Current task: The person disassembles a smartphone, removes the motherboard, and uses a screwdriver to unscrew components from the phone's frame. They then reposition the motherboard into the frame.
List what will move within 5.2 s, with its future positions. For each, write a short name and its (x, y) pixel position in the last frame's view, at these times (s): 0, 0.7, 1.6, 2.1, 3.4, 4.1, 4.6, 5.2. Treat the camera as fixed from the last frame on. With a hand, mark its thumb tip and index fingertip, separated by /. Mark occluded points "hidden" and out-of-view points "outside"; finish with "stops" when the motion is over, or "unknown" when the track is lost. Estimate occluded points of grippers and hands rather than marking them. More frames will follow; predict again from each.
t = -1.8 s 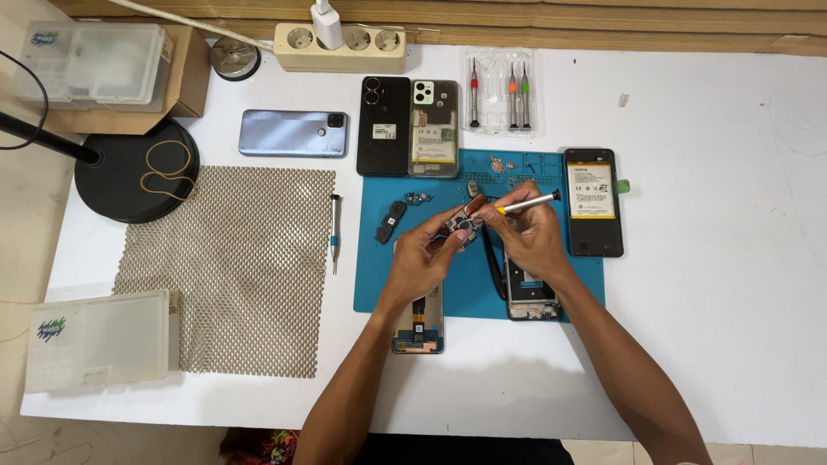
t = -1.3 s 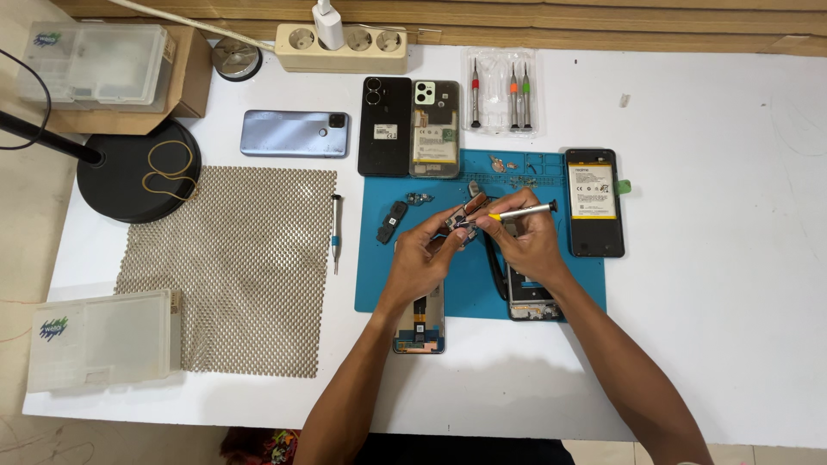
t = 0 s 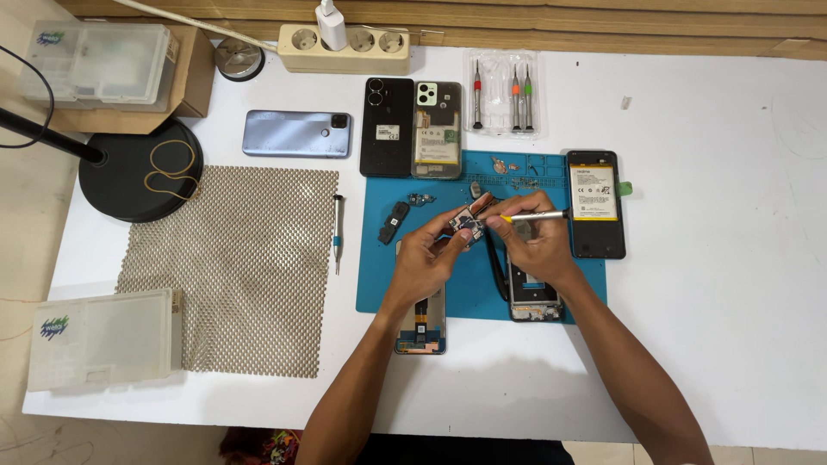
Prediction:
silver screwdriver with yellow band: (523, 217) (524, 212) (526, 209) (532, 212) (514, 226) (524, 223) (518, 225) (557, 208)
left hand: (470, 234)/(471, 210) (473, 236)/(474, 210) (474, 236)/(474, 208) (469, 233)/(468, 208) (468, 233)/(469, 207) (462, 232)/(467, 203) (464, 233)/(468, 204) (460, 229)/(455, 195)
right hand: (492, 223)/(508, 215) (492, 217)/(505, 209) (495, 211)/(509, 206) (495, 215)/(513, 206) (485, 228)/(499, 219) (492, 231)/(504, 220) (485, 231)/(495, 224) (527, 204)/(531, 204)

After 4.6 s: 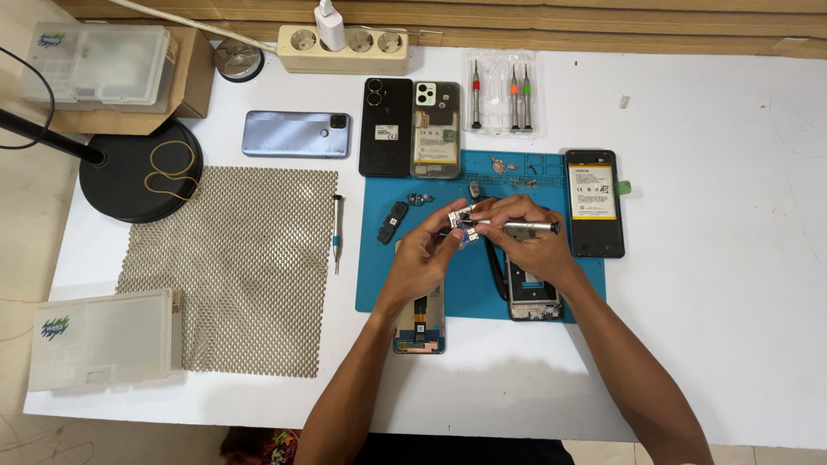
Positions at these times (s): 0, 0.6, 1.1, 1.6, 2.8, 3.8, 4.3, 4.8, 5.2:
phone motherboard: (468, 221) (469, 210) (475, 207) (475, 210) (437, 198) stops
silver screwdriver with yellow band: (514, 225) (552, 208) (511, 210) (511, 207) (473, 237) (471, 252) stops
black cleaning brush: (491, 252) (491, 252) (491, 252) (491, 252) (491, 252) (499, 216) (506, 212) (489, 230) (498, 226)
left hand: (461, 234)/(464, 204) (456, 229)/(452, 195) (464, 239)/(468, 201) (462, 233)/(460, 201) (433, 211)/(432, 195) stops
right hand: (482, 231)/(492, 224) (523, 204)/(527, 204) (468, 222)/(488, 194) (475, 216)/(490, 212) (473, 247)/(473, 233) (490, 217)/(485, 204) (499, 220)/(492, 211) (489, 236)/(482, 227) (500, 230)/(493, 222)

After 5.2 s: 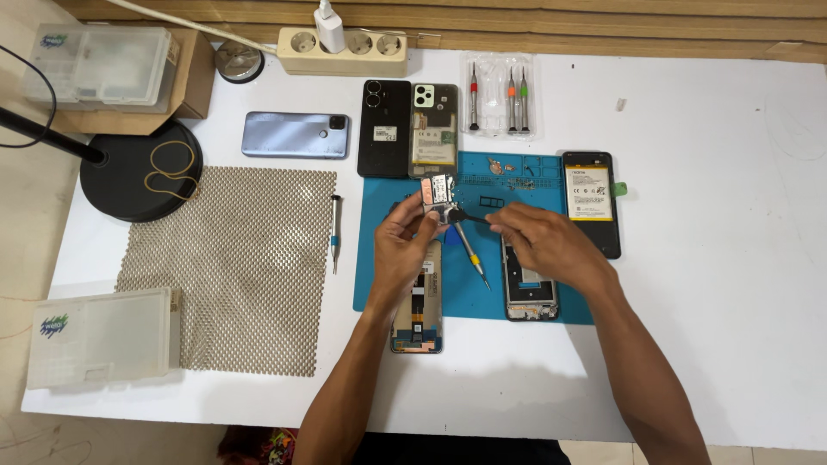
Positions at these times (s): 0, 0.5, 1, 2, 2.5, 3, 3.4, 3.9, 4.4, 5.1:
phone motherboard: (438, 198) (444, 196) (449, 200) (449, 199) (459, 208) (462, 216) (459, 209) (456, 203) (452, 200) (446, 199)
black cleaning brush: (496, 225) (498, 220) (490, 229) (498, 219) (504, 207) (508, 215) (512, 209) (502, 222) (496, 235) (499, 223)
left hand: (436, 216)/(435, 192) (438, 222)/(439, 193) (441, 224)/(443, 195) (441, 224)/(445, 196) (446, 228)/(452, 202) (446, 230)/(453, 209) (444, 226)/(448, 205) (442, 222)/(445, 200) stops
right hand: (499, 230)/(492, 222) (500, 228)/(493, 218) (491, 237)/(479, 227) (508, 227)/(501, 220) (502, 213)/(502, 200) (500, 218)/(506, 221) (503, 215)/(507, 211) (494, 227)/(493, 219) (487, 244)/(487, 234) (493, 230)/(497, 225)

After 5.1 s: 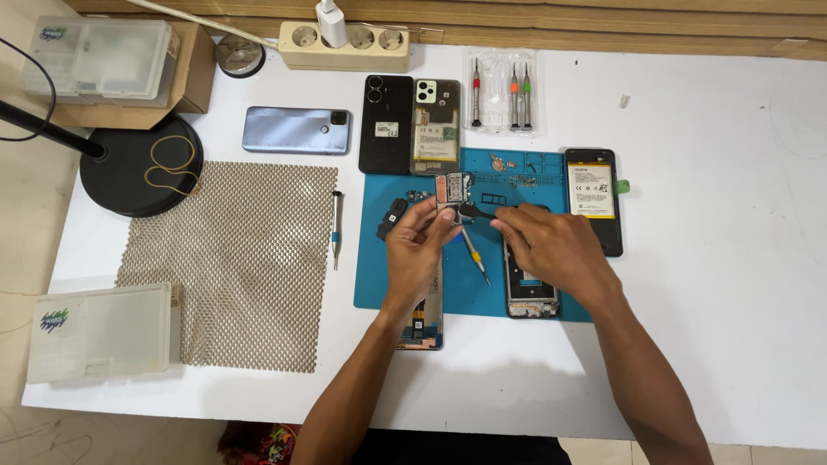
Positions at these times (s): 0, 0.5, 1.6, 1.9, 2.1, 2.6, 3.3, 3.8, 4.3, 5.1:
phone motherboard: (452, 196) (442, 196) (447, 199) (447, 184) (450, 179) (454, 179) (466, 183) (461, 174) (456, 170) (434, 204)
black cleaning brush: (505, 221) (531, 203) (570, 244) (570, 244) (570, 244) (570, 244) (570, 244) (570, 244) (570, 244) hidden
left hand: (450, 214)/(450, 197) (446, 214)/(440, 192) (446, 193)/(452, 184) (454, 184)/(449, 166) (465, 186)/(464, 171) (459, 182)/(466, 177) (457, 178)/(463, 171) (445, 184)/(450, 154) (436, 186)/(445, 150) (418, 179)/(468, 186)
right hand: (499, 228)/(503, 223) (525, 212)/(520, 200) (559, 206)/(571, 179) (556, 203)/(558, 202) (511, 218)/(519, 219) (476, 199)/(479, 164) (505, 185)/(498, 162) (498, 177)/(489, 165) (472, 215)/(467, 206) (486, 199)/(491, 188)

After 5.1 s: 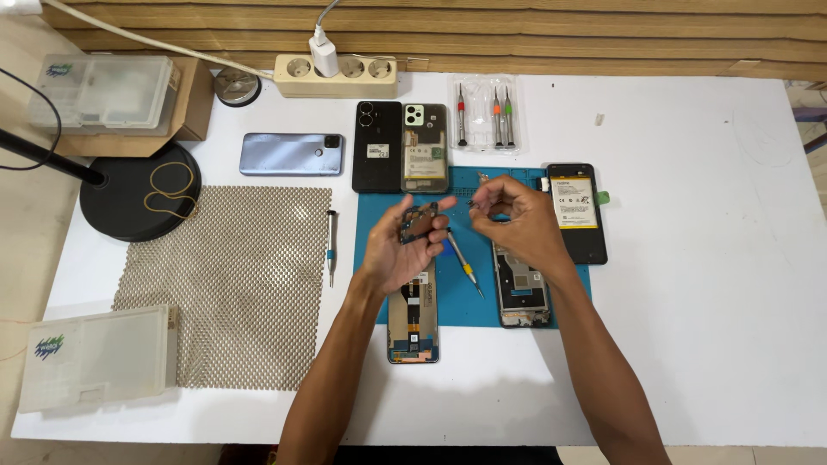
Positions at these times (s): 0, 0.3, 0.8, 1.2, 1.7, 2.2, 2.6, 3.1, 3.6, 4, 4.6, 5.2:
phone motherboard: (421, 221) (434, 224) (448, 200) (460, 197) (464, 201) (476, 198) (484, 195) (485, 195) (487, 193) (487, 192) (487, 192) (480, 203)
small black camera module: (473, 207) (454, 209) (467, 194) (477, 187) (477, 190) (471, 189) (467, 188) (466, 189) hidden hidden hidden hidden
left hand: (405, 197)/(453, 203) (412, 185)/(464, 225) (417, 164)/(476, 185) (440, 178)/(474, 194) (469, 221)/(475, 201) (469, 209)/(480, 193) (469, 198)/(486, 186) (464, 197)/(482, 193) (464, 200)/(483, 192) (466, 201)/(484, 190) (464, 202)/(482, 190) (457, 193)/(474, 192)
right hand: (470, 215)/(474, 204) (467, 220)/(461, 206) (473, 212)/(469, 199) (480, 204)/(478, 191) (485, 198)/(483, 188) (486, 196)/(480, 187) (476, 197)/(473, 184) (475, 200)/(470, 184) (477, 204)/(477, 192) (478, 204)/(476, 192) (476, 205)/(479, 190) (508, 191)/(512, 181)

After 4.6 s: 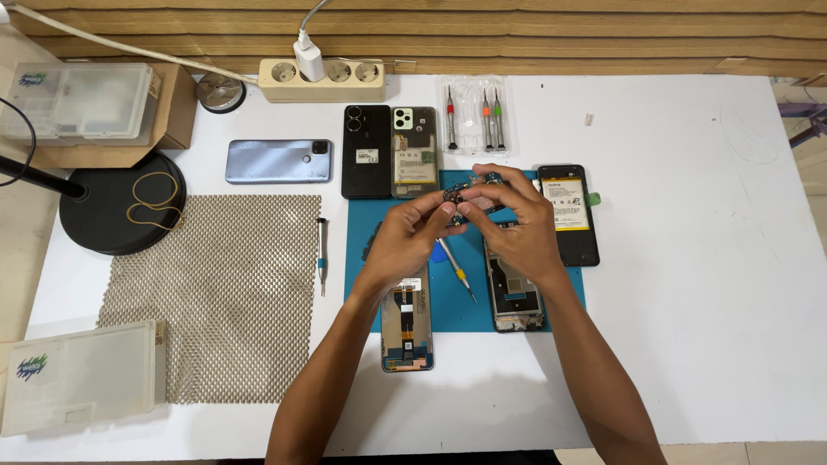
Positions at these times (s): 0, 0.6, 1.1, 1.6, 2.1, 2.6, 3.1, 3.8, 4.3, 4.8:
phone motherboard: (473, 196) (466, 207) (461, 212) (461, 211) (462, 208) (464, 207) (464, 207) (461, 198) (464, 203) (472, 204)
small black camera module: hidden hidden hidden hidden hidden hidden hidden (494, 181) (468, 195) (462, 193)
left hand: (450, 207)/(469, 194) (443, 197)/(460, 196) (457, 212)/(463, 201) (457, 211)/(463, 198) (458, 212)/(467, 196) (461, 213)/(468, 196) (442, 202)/(464, 197) (426, 200)/(450, 183) (432, 205)/(458, 189) (447, 211)/(471, 192)
right hand: (462, 210)/(465, 194) (494, 195)/(497, 184) (482, 201)/(477, 188) (474, 204)/(471, 186) (473, 201)/(478, 184) (473, 200)/(473, 182) (476, 199)/(471, 182) (501, 190)/(501, 172) (474, 206)/(476, 188) (465, 207)/(469, 190)

